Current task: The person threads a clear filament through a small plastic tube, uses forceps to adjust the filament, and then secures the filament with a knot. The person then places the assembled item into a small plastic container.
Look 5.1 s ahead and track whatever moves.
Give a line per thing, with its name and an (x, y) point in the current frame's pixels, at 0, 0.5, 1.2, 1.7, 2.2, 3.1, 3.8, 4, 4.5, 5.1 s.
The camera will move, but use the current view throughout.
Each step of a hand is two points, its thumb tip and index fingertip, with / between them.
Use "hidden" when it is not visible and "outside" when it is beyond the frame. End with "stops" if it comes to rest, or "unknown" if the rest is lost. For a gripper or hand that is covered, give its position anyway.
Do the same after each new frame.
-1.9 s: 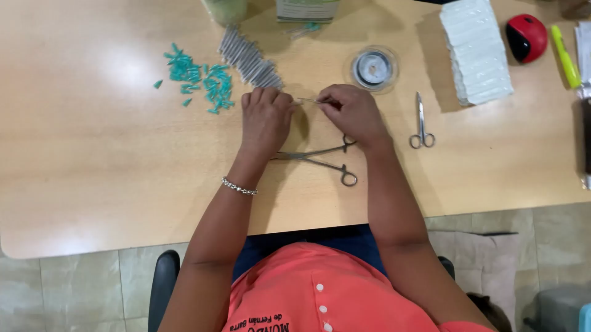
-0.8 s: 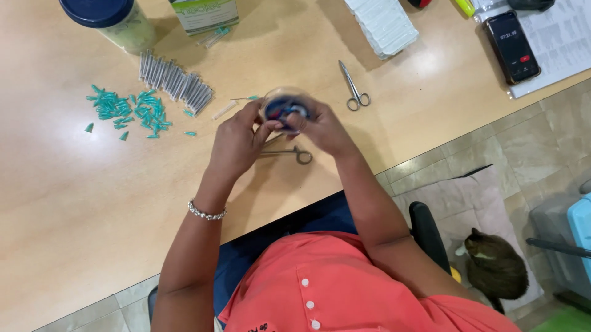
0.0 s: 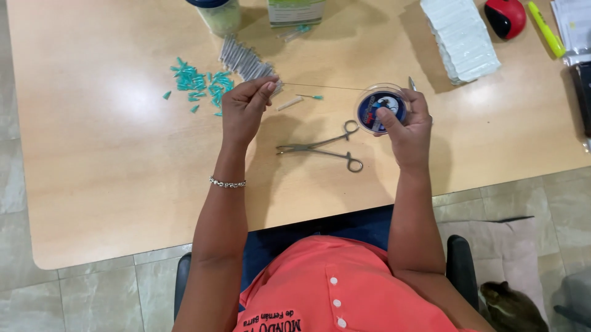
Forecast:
round blue filament spool: (381, 110) (372, 117) (357, 176) (366, 173) (368, 171) (366, 158) (365, 101) stops
small steel scissors: (413, 86) (413, 86) (413, 86) (413, 86) (413, 86) (413, 86) (413, 86) (413, 86) (413, 109) (374, 121)
thin filament strand: (323, 87) (312, 87) (198, 92) (185, 114) (192, 132) (300, 182) (337, 98) (334, 109) (334, 105) (334, 102)
left hand: (272, 84)/(275, 76) (243, 71)/(248, 74) (16, 37)/outside unknown
right hand: (381, 110)/(397, 95) (368, 120)/(386, 91) (359, 160)/(345, 148) (357, 143)/(349, 145) (346, 154)/(346, 157) (347, 139)/(344, 140) (344, 70)/(359, 80) (352, 64)/(364, 72) (414, 128)/(422, 120) (378, 114)/(372, 127)

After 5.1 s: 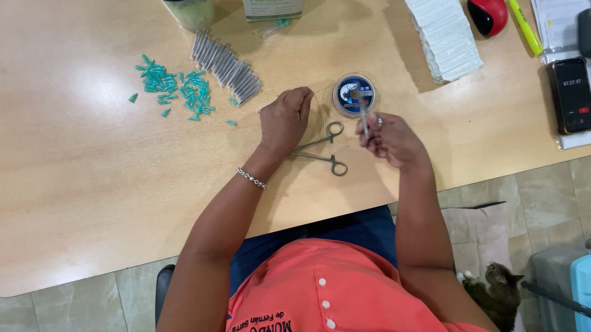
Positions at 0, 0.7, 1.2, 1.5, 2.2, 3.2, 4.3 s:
small steel scissors: (366, 122) (337, 121) (333, 102) (366, 119) (376, 95) stops
needle with teal hub: (293, 97) (293, 97) (293, 97) (293, 97) (293, 97) (293, 97) (250, 72)
thin filament strand: (322, 100) (318, 99) (317, 97) (314, 99) (321, 109) hidden (341, 51)
left hand: (310, 94)/(307, 94) (308, 93)/(306, 91) (307, 92)/(305, 92) (301, 88)/(300, 89) (305, 95)/(308, 99) (282, 85)/(281, 73) (253, 76)/(245, 61)
right hand: (368, 112)/(361, 125) (336, 117)/(335, 139) (331, 107)/(333, 124) (364, 119)/(369, 112) (351, 100)/(354, 93) outside/(443, 8) (302, 74)/(302, 75)

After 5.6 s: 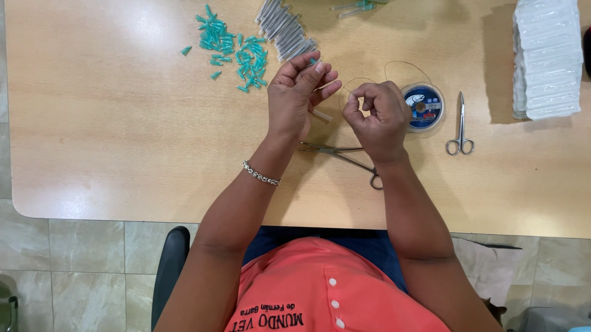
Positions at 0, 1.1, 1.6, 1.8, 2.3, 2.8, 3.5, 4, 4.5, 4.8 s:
needle with teal hub: (317, 65) (318, 66) (318, 66) (319, 66) (319, 66) (320, 67) (314, 64) (311, 60) (322, 68) (345, 82)
left hand: (322, 66)/(318, 55) (325, 69)/(320, 58) (324, 68)/(320, 58) (325, 69)/(321, 58) (325, 69)/(320, 58) (325, 70)/(321, 59) (314, 63)/(308, 50) (312, 61)/(303, 45) (326, 68)/(312, 47) (347, 88)/(324, 46)
right hand: (357, 91)/(356, 96) (353, 94)/(353, 97) (355, 94)/(353, 98) (355, 94)/(353, 98) (354, 93)/(353, 98) (343, 89)/(348, 84) (346, 89)/(350, 95) (338, 95)/(351, 84) (344, 90)/(350, 93) (353, 88)/(356, 79)

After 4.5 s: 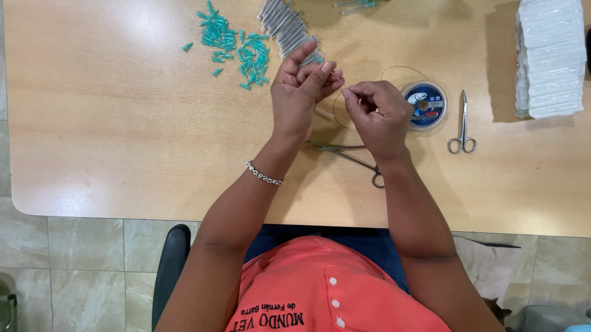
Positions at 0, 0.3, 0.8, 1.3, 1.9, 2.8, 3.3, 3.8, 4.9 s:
long steel forceps: (343, 154) (343, 154) (343, 154) (343, 154) (343, 154) (343, 154) (343, 154) (343, 154) (352, 163)
needle with teal hub: (325, 66) (348, 81) (357, 95) (356, 96) (359, 104) (361, 106) (361, 106) (360, 106) (346, 74)
thin filament strand: (388, 70) (395, 63) (382, 74) (370, 56) (399, 65) (368, 55) (376, 52) (374, 53) (344, 59)
left hand: (328, 67)/(314, 45) (350, 87)/(326, 44) (360, 101)/(358, 88) (359, 98)/(356, 87) (361, 104)/(360, 93) (364, 108)/(362, 98) (364, 108)/(363, 97) (363, 106)/(361, 96) (332, 70)/(333, 65)
right hand: (347, 88)/(352, 92) (356, 86)/(358, 77) (457, 53)/(454, 58) (400, 66)/(400, 63) (456, 51)/(452, 59) (377, 76)/(379, 78) (386, 69)/(385, 72) (383, 70)/(382, 71) (377, 184)/(379, 147)

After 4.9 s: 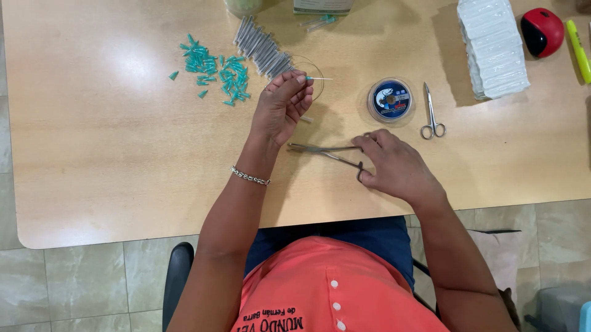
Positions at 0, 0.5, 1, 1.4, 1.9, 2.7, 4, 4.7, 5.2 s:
long steel forceps: (331, 153) (355, 155) (340, 135) (334, 123) (334, 124) (333, 124) (330, 126) (331, 149) (317, 164)
needle with teal hub: (316, 79) (312, 72) (331, 83) (332, 83) (332, 83) (331, 84) (330, 89) (301, 71) (307, 69)
thin filament strand: (312, 66) (312, 74) (308, 66) (307, 67) (307, 67) (306, 67) (304, 64) (309, 67) (287, 62)
left hand: (303, 77)/(304, 74) (300, 75)/(298, 72) (317, 84)/(315, 83) (318, 86)/(317, 85) (318, 86)/(316, 86) (319, 86)/(318, 85) (318, 88)/(321, 91) (292, 75)/(299, 74) (294, 76)/(302, 75)
right hand: (361, 175)/(358, 142) (356, 190)/(366, 169) (333, 187)/(330, 172) (322, 166)/(328, 166) (323, 164)/(332, 167) (320, 161)/(330, 168) (316, 157)/(338, 162) (324, 195)/(347, 172) (349, 188)/(344, 153)

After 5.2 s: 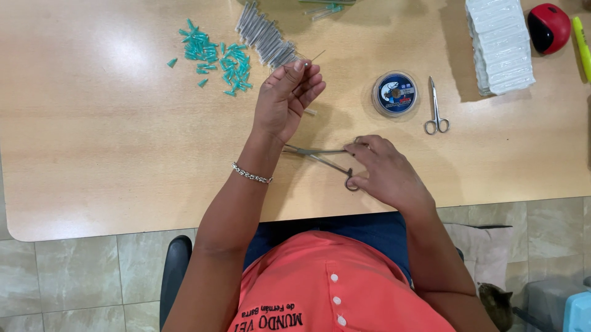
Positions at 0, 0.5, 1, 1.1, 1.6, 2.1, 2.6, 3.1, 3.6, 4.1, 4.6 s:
needle with teal hub: (314, 58) (366, 116) (488, 106) (544, 104) hidden hidden hidden hidden (328, 93) (332, 97) (337, 97)
thin filament strand: (294, 51) (308, 76) (328, 73) (339, 84) (375, 51) (416, 14) (383, 30) (384, 24) (324, 46) (325, 49) (325, 51)
left hand: (300, 66)/(308, 65) (359, 113)/(360, 116) (338, 97)/(339, 99) (317, 83)/(318, 83) (127, 46)/(131, 44) (214, 50)/(203, 35) (327, 81)/(333, 93) (323, 84)/(324, 73) (331, 85)/(330, 80) (332, 91)/(316, 84) (331, 95)/(330, 92)
right hand: (352, 182)/(347, 147) (361, 120)/(368, 113) (460, 105)/(461, 106) (520, 102)/(521, 98) (577, 61)/(579, 49) (361, 50)/(363, 55) (337, 81)/(337, 84) (335, 81)/(334, 67) (343, 68)/(332, 68) (333, 84)/(332, 84) (333, 84)/(333, 82)

